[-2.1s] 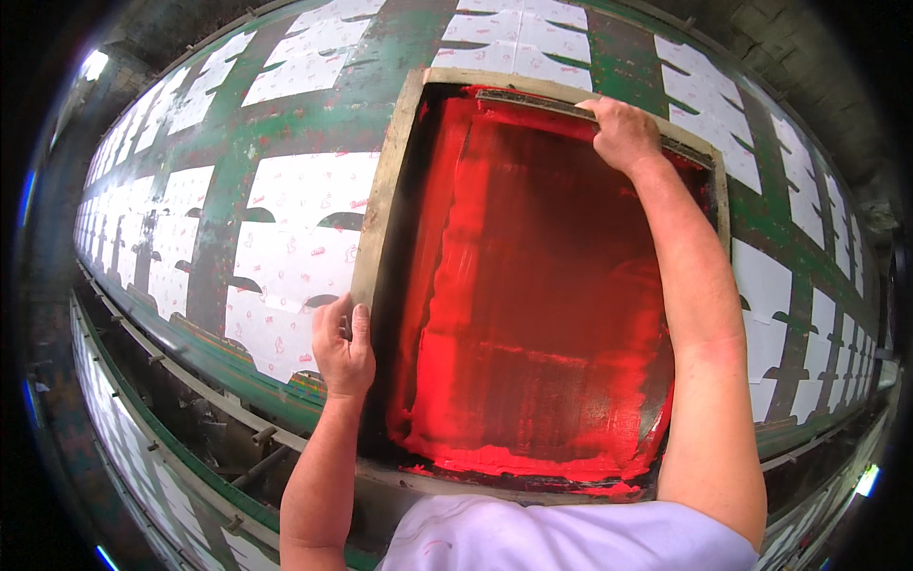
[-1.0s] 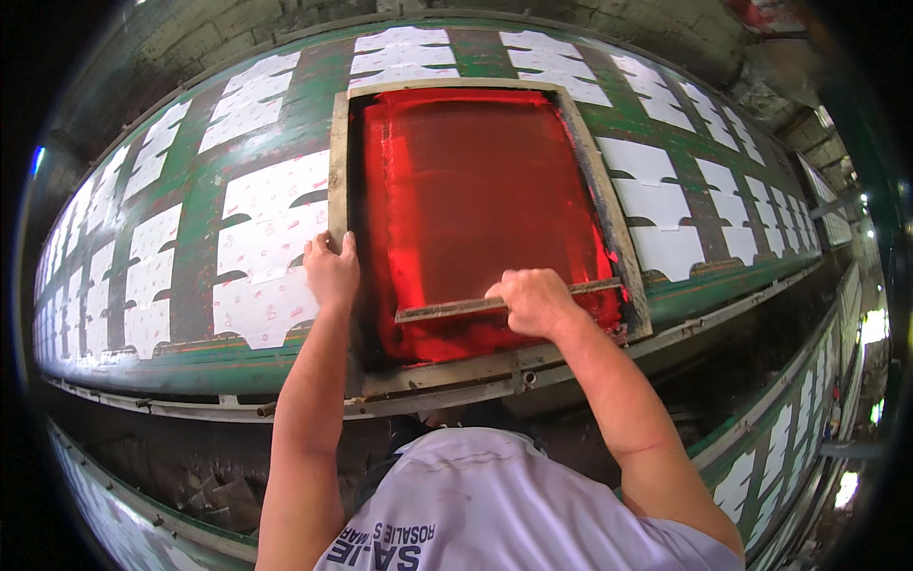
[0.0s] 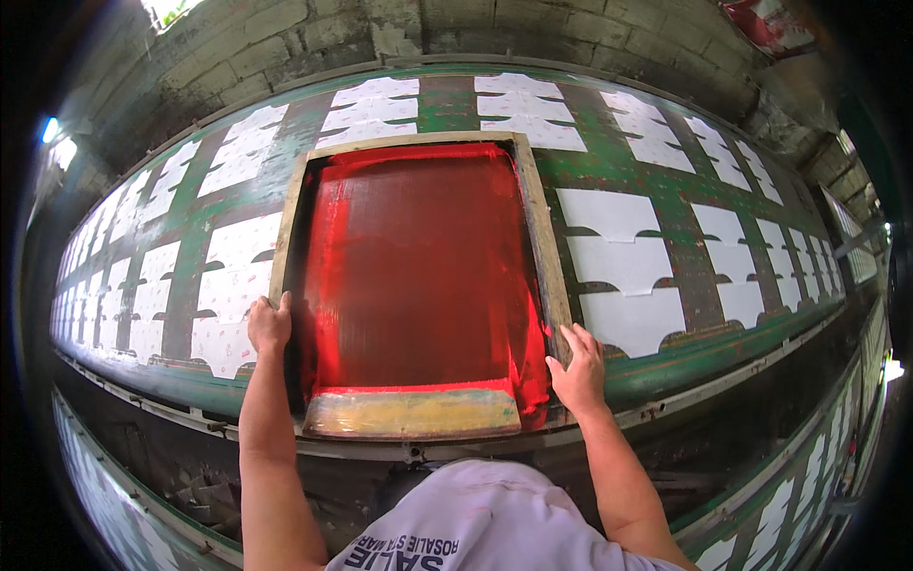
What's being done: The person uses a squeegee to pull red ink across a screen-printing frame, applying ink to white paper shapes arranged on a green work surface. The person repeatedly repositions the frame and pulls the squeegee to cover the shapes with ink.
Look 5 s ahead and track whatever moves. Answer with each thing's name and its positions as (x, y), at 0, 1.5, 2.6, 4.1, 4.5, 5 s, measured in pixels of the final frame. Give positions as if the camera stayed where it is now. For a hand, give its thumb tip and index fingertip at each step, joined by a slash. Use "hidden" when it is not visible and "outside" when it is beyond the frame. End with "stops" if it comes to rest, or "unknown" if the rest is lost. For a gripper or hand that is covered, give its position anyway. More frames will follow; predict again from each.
wooden screen-printing frame with red ink: (418, 271) (594, 252) (605, 260) (606, 258) (597, 259) (603, 266)
wooden squeegee: (411, 413) (606, 395) (637, 375) (604, 197) (596, 158) (605, 189)
left hand: (286, 293)/(269, 307) (445, 296)/(426, 304) (502, 294)/(476, 298) (504, 285)/(487, 278) (496, 293)/(482, 289) (494, 286)/(482, 284)
right hand: (549, 360)/(566, 326) (691, 313)/(703, 286) (672, 381)/(659, 371) (610, 198)/(595, 194) (606, 158)/(587, 152) (620, 193)/(601, 189)

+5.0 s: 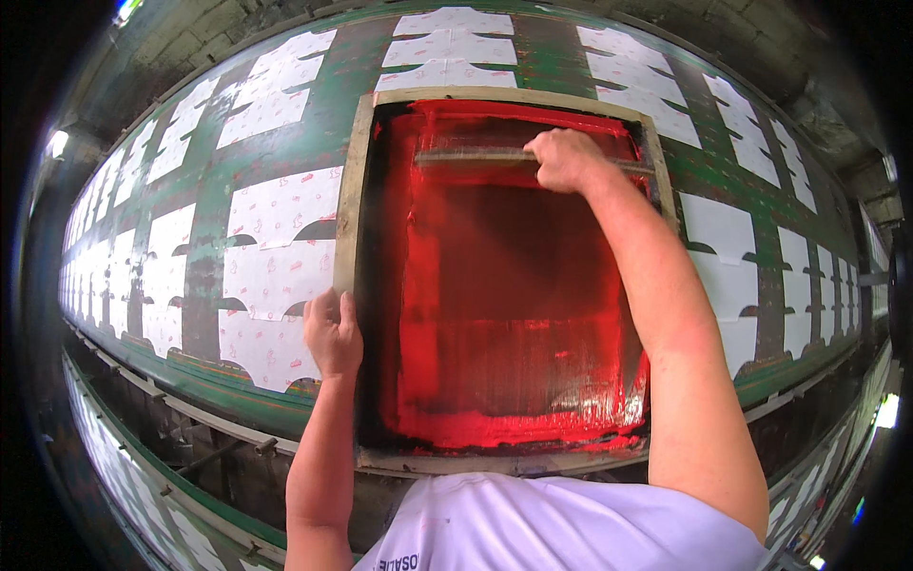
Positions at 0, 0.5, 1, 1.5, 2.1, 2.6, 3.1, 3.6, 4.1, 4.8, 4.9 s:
wooden screen-printing frame with red ink: (511, 271) (513, 284) (522, 273) (536, 281) (523, 274) (589, 267) (701, 273) (718, 274) (697, 272) (720, 295) (722, 294)
wooden squeegee: (536, 160) (539, 359) (521, 430) (514, 430) (513, 435) (557, 437) (678, 414) (696, 404) (704, 400) (717, 396) (717, 397)
left hand: (346, 296)/(337, 290) (358, 279)/(341, 272) (364, 277)/(336, 279) (350, 274)/(319, 287) (355, 294)/(326, 301) (364, 286)/(339, 301) (548, 291)/(527, 305) (602, 295)/(576, 306) (612, 295)/(585, 298) (644, 282)/(618, 284) (645, 281)/(619, 284)
right hand: (554, 169)/(530, 160) (550, 375)/(525, 362) (494, 467)/(510, 427) (646, 389)/(663, 365) (653, 348)/(674, 316) (701, 342)/(719, 310) (761, 336)/(774, 313) (767, 333)/(778, 311) (735, 417)/(733, 409) (737, 404)/(726, 395) (735, 406)/(725, 395)

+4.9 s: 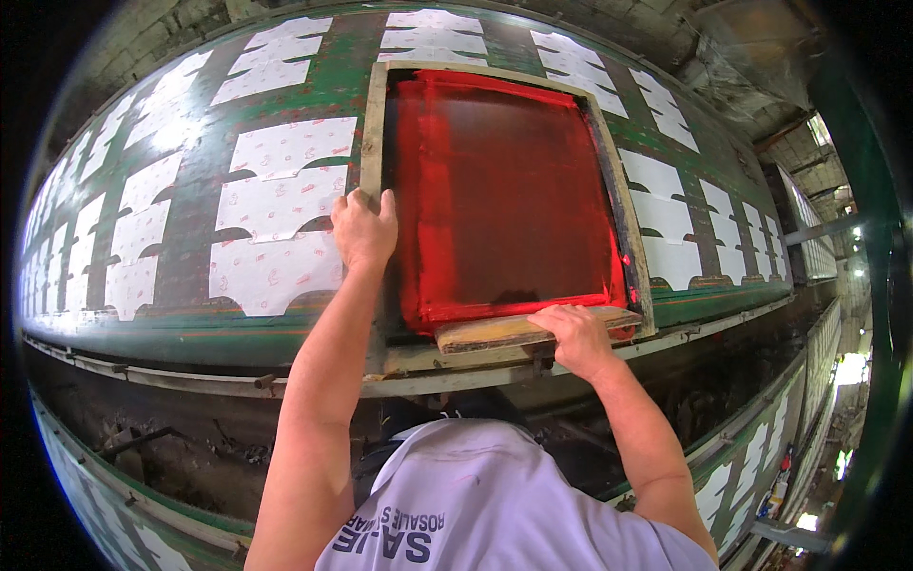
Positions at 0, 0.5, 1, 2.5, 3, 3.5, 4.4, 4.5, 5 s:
wooden screen-printing frame with red ink: (502, 200) (501, 195) (494, 188) (504, 209) (503, 203) (516, 198) (567, 192) (587, 193) (643, 208)
wooden squeegee: (539, 327) (516, 225) (502, 105) (535, 303) (520, 327) (514, 334) (569, 325) (590, 320) (654, 319)
left hand: (388, 193)/(366, 203) (379, 198)/(354, 198) (365, 214)/(348, 214) (377, 197)/(353, 198) (366, 196)/(331, 208) (358, 200)/(330, 219) (385, 205)/(365, 211) (417, 199)/(396, 204) (551, 214)/(529, 213)
right hand: (557, 331)/(534, 317) (526, 224)/(511, 213) (513, 104)/(493, 98) (554, 306)/(529, 299) (552, 366)/(555, 333) (616, 276)/(630, 249) (660, 252)/(665, 232) (670, 252)/(676, 233) (697, 263)/(704, 248)

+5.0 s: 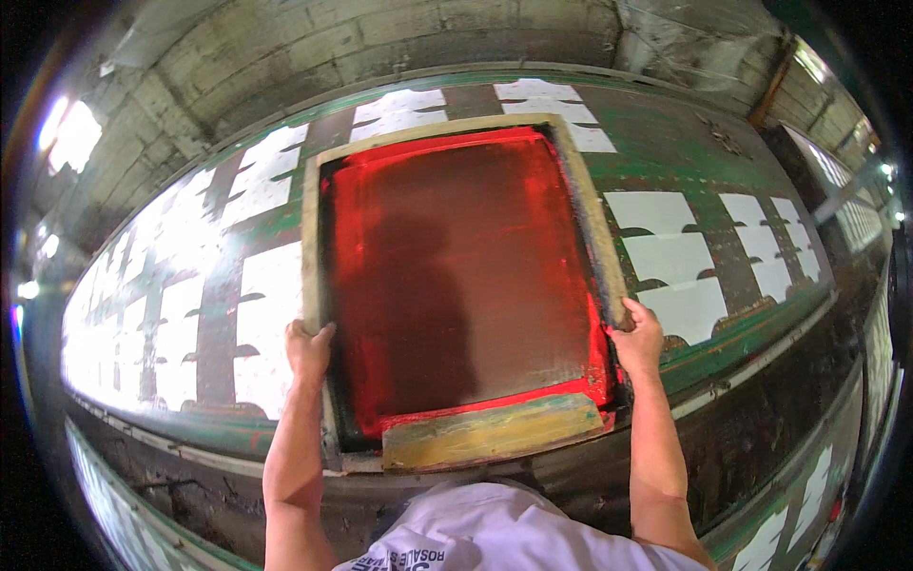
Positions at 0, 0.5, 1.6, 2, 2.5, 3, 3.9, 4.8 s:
wooden screen-printing frame with red ink: (461, 283) (478, 276) (465, 307) (472, 291) (464, 283) (469, 280) (482, 297) (500, 287)
wooden squeegee: (492, 433) (514, 426) (521, 421) (496, 298) (472, 176) (476, 164) (520, 384) (510, 427)
left hand: (329, 327)/(312, 330) (357, 323)/(333, 329) (359, 309)/(345, 308) (355, 311)/(342, 309) (347, 321)/(337, 319) (344, 322)/(336, 320) (359, 308)/(343, 308) (347, 316)/(323, 326)
right hand: (610, 327)/(623, 300) (634, 330)/(641, 299) (527, 433)/(500, 416) (500, 302)/(477, 292) (477, 177)/(457, 173) (479, 169)/(466, 166) (522, 391)/(501, 384) (626, 347)/(640, 312)

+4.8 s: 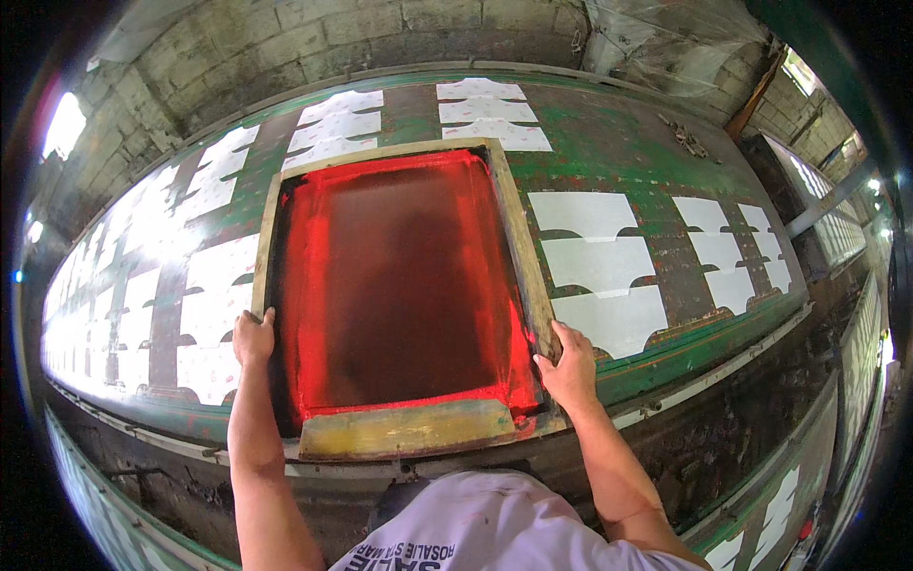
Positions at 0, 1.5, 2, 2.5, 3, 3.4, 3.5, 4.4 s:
wooden screen-printing frame with red ink: (404, 288) (578, 254) (598, 256) (583, 263) (593, 265) (591, 268) (590, 266) (577, 257)
wooden squeegee: (407, 430) (606, 392) (623, 388) (629, 368) (635, 378) (622, 334) (617, 314) (570, 155)
left hand: (270, 311)/(252, 320) (439, 292)/(414, 299) (460, 293)/(436, 302) (481, 289)/(452, 296) (492, 267)/(466, 272) (487, 272)/(460, 271) (486, 273)/(459, 272) (473, 290)/(459, 290)
right hand: (537, 357)/(554, 320) (680, 308)/(687, 283) (695, 309)/(700, 286) (656, 376)/(642, 366) (655, 381)/(631, 370) (632, 338)/(613, 325) (626, 317)/(607, 307) (578, 155)/(557, 148)

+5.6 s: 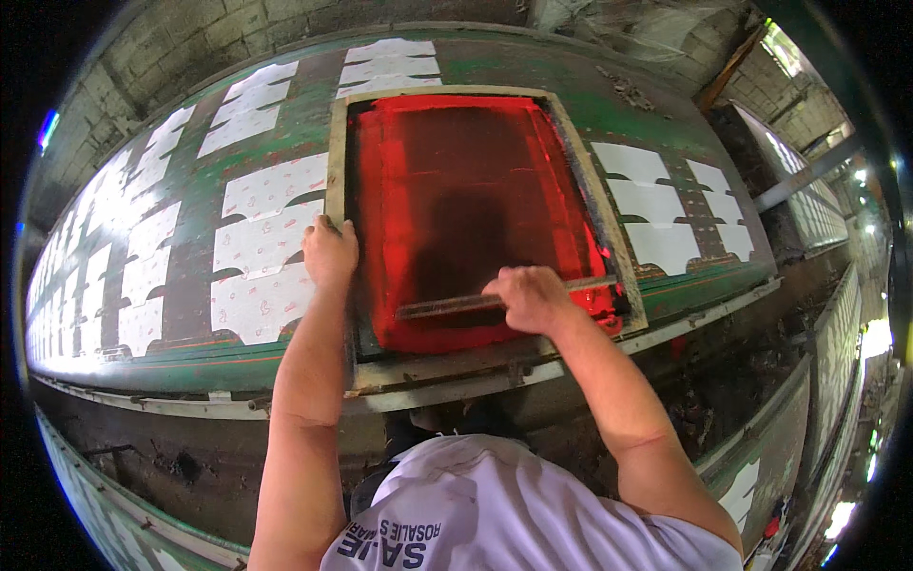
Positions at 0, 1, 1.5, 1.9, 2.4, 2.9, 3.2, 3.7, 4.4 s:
wooden screen-printing frame with red ink: (474, 221) (482, 207) (484, 210) (524, 195) (616, 188) (639, 198) (647, 203) (640, 198) (646, 203)
wooden squeegee: (508, 297) (491, 342) (496, 357) (532, 333) (637, 310) (659, 308) (667, 305) (674, 287) (666, 284)
left hand: (347, 223)/(326, 222) (335, 233)/(308, 247) (327, 252)/(307, 260) (347, 228)/(329, 235) (493, 210)/(473, 216) (538, 217)/(515, 221) (551, 220)/(529, 221) (571, 207)/(546, 211) (572, 194)/(552, 198)
right hand: (511, 298)/(490, 293) (605, 273)/(615, 245) (605, 260)/(611, 234) (633, 235)/(638, 212) (691, 242)/(696, 223) (705, 247)/(709, 229) (711, 260)/(714, 242) (694, 285)/(682, 278) (684, 285)/(671, 274)

